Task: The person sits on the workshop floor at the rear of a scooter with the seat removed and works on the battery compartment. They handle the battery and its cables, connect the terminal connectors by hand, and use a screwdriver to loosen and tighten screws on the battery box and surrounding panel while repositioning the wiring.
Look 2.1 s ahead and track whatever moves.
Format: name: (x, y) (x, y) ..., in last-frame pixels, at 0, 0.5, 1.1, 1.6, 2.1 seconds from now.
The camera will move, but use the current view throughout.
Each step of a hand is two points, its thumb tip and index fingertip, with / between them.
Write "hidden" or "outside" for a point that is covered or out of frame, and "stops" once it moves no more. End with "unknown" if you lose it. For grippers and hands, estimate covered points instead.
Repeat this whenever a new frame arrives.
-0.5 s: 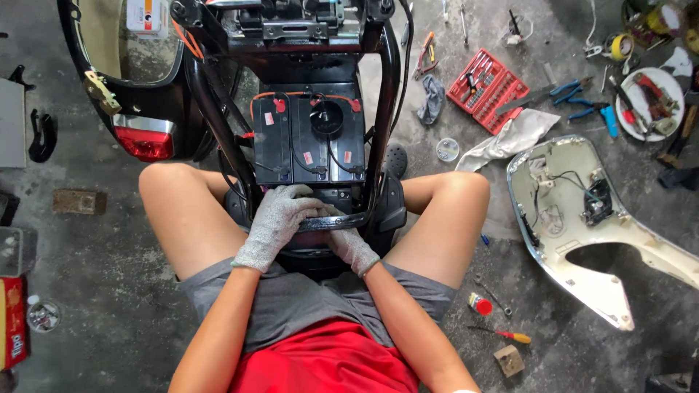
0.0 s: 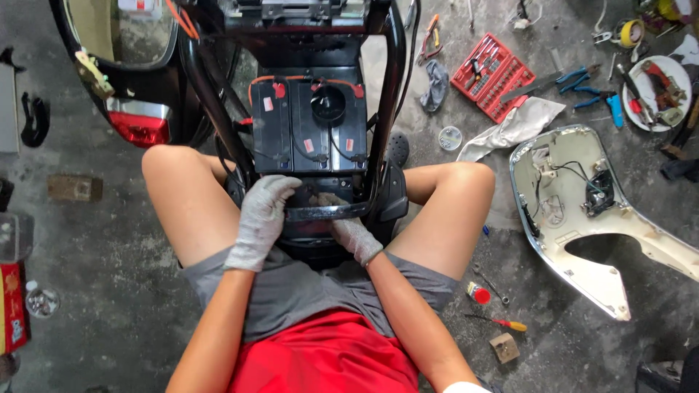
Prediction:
left hand: (288, 197)/(298, 184) (278, 206)/(279, 192) (293, 221)/(286, 214) stops

